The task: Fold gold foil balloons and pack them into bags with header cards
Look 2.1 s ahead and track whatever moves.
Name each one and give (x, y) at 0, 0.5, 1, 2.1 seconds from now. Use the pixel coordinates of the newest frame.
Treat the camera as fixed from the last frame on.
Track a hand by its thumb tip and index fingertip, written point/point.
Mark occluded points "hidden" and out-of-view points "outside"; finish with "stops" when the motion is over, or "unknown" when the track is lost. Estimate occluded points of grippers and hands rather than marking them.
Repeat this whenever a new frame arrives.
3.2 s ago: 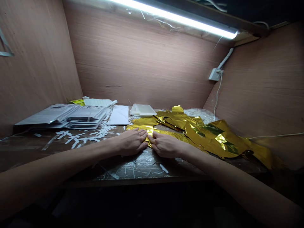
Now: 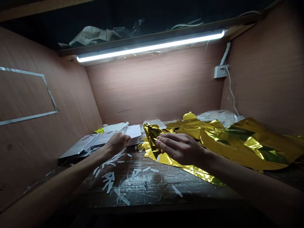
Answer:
gold foil balloon: (155, 141) (151, 145) (147, 143) (147, 158)
white header card: (137, 144) (148, 168) (147, 164) (151, 171)
right hand: (164, 146)/(155, 145) (160, 156)/(152, 155) (153, 147)/(157, 128) (164, 157)/(157, 154)

